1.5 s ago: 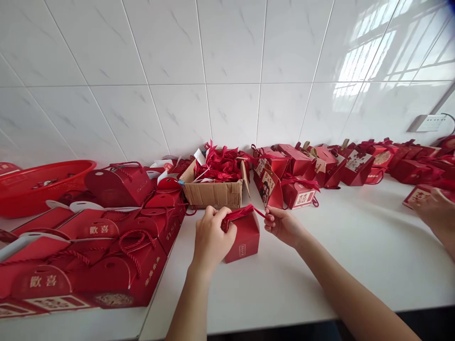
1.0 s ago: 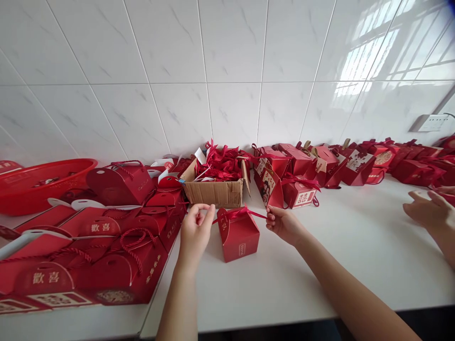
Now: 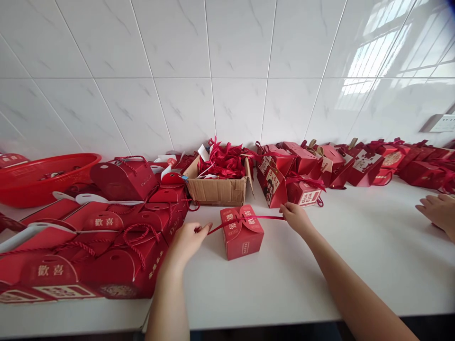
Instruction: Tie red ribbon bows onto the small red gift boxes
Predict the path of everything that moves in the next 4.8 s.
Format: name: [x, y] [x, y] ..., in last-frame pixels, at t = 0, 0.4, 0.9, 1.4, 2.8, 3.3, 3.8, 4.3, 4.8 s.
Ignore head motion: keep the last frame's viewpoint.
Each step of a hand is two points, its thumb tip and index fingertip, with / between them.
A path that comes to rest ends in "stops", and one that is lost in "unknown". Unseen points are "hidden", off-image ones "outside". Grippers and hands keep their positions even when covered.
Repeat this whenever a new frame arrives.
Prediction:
red satin ribbon: [242, 219] [241, 219] [244, 223] [246, 222] [247, 222] [247, 223] [247, 221] [251, 222] [255, 222]
left hand: [213, 224]/[196, 238] [220, 217]/[219, 214] [242, 227]/[241, 213] [242, 226]/[236, 231] [215, 222]/[205, 240] [195, 225]/[196, 241] [197, 215]/[196, 215] [193, 178]/[224, 179] [219, 171]/[241, 158]
right hand: [281, 206]/[281, 214] [265, 212]/[262, 202] [256, 238]/[249, 211] [256, 222]/[255, 210] [282, 213]/[288, 225] [299, 216]/[298, 226] [310, 197]/[303, 203] [306, 184]/[293, 174] [292, 178]/[275, 163]

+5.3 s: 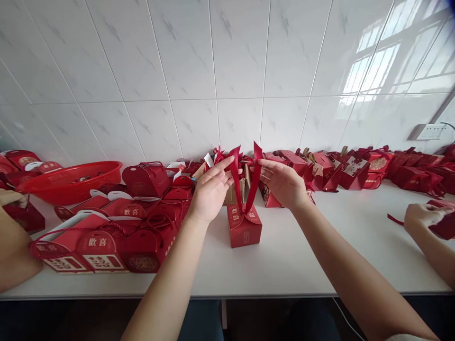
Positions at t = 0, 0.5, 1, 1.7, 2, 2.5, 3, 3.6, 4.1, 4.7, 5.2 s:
small red gift box: [245, 226] [245, 226] [244, 226] [250, 232] [251, 236] stops
red satin ribbon: [245, 204] [244, 212] [245, 216] [256, 222] [261, 216] [260, 215] [258, 214] [256, 218] [249, 215] stops
left hand: [224, 171]/[232, 158] [232, 214]/[229, 215] [233, 216]/[229, 208] [243, 221]/[242, 213] [243, 224]/[239, 206] [259, 205]/[260, 208] [259, 207]/[256, 208] [242, 217]/[235, 227] [245, 206]/[235, 219] [255, 190]/[256, 193] [251, 214]/[246, 217]
right hand: [276, 164]/[262, 163] [277, 196]/[275, 201] [269, 209]/[271, 215] [268, 221]/[272, 226] [270, 205]/[276, 216] [263, 212]/[254, 205] [254, 212]/[255, 212] [256, 213]/[255, 221] [252, 218]/[247, 220] [250, 215]/[256, 228] [252, 212]/[255, 219]

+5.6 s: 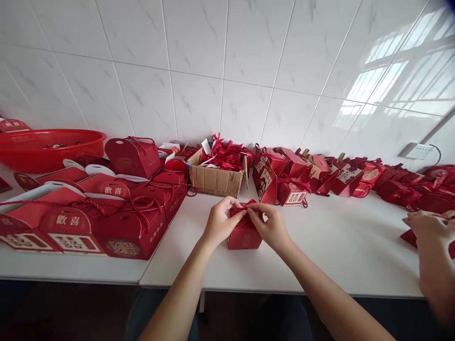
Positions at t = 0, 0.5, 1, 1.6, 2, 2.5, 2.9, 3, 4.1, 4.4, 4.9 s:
left hand: [245, 210]/[240, 209] [242, 213]/[243, 210] [240, 211]/[246, 209] [243, 213]/[244, 206] [242, 216]/[246, 208] [240, 214]/[241, 212] [242, 217]/[243, 220] [238, 215]/[241, 220] [239, 213]/[239, 216] [241, 209]/[244, 209] [244, 208]/[243, 202]
right hand: [249, 210]/[245, 210] [249, 213]/[242, 215] [248, 214]/[246, 219] [248, 212]/[249, 225] [250, 214]/[248, 221] [248, 213]/[247, 222] [248, 213]/[245, 222] [247, 216]/[243, 221] [249, 210]/[243, 210] [251, 209]/[245, 210] [253, 213]/[248, 212]

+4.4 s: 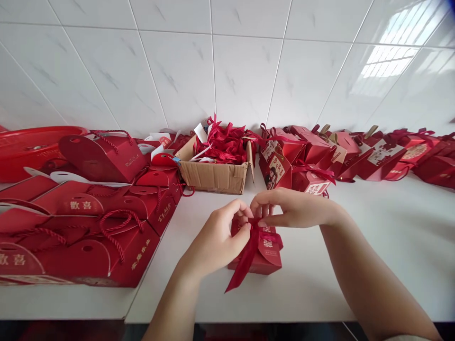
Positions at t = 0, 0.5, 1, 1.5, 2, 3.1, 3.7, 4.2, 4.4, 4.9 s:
small red gift box: [258, 246] [259, 247] [259, 248] [259, 245] [259, 247] [258, 246] [258, 245] [257, 247] [256, 248] [246, 250]
red satin ribbon: [254, 231] [255, 232] [253, 231] [250, 238] [252, 238] [258, 235] [259, 231] [256, 231] [253, 233] [233, 236]
left hand: [247, 223]/[252, 223] [252, 222]/[250, 213] [249, 225]/[246, 207] [243, 220]/[240, 203] [249, 224]/[251, 208] [259, 221]/[260, 228] [264, 225]/[255, 236] [256, 217]/[256, 218] [251, 214]/[253, 211] [246, 213]/[247, 205]
right hand: [262, 224]/[254, 223] [265, 228]/[257, 227] [270, 222]/[254, 230] [278, 225]/[251, 245] [274, 224]/[251, 244] [267, 227]/[265, 225] [270, 216]/[269, 216] [265, 214]/[259, 210] [260, 224]/[263, 222] [249, 234]/[254, 246]

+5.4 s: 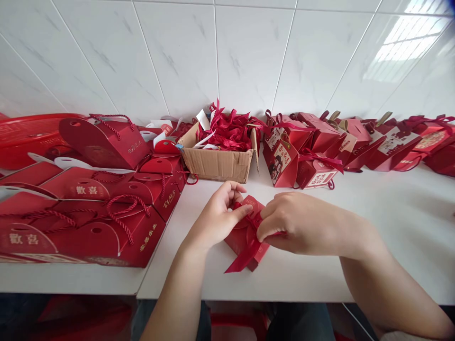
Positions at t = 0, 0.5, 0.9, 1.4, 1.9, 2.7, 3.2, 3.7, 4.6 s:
left hand: [256, 205]/[247, 195] [255, 204]/[246, 195] [255, 201]/[249, 201] [249, 196]/[246, 199] [250, 195]/[241, 201] [254, 208]/[243, 210] [252, 204]/[243, 206] [255, 216]/[248, 214] [253, 210]/[250, 212]
right hand: [270, 232]/[284, 248] [269, 262]/[270, 269] [276, 243]/[276, 247] [248, 225]/[254, 226] [250, 224]/[257, 223] [269, 226]/[275, 218] [268, 212]/[273, 214] [269, 226]/[273, 224] [259, 215]/[280, 211]

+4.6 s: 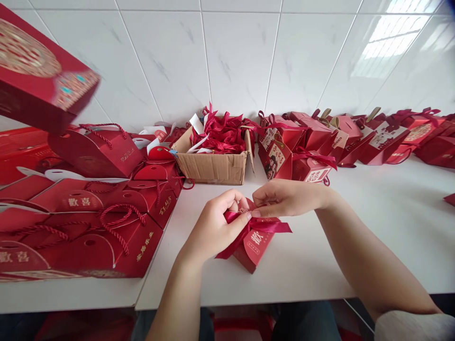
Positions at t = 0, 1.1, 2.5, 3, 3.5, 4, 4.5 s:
left hand: [249, 213]/[246, 215] [252, 216]/[248, 225] [260, 217]/[251, 226] [259, 219]/[253, 225] [243, 191]/[245, 201] [248, 204]/[242, 200] [242, 203]/[235, 199]
right hand: [254, 217]/[275, 212] [259, 207]/[276, 205] [262, 211]/[280, 210] [263, 210]/[278, 210] [253, 210]/[252, 208] [246, 222]/[253, 222] [248, 224]/[258, 226]

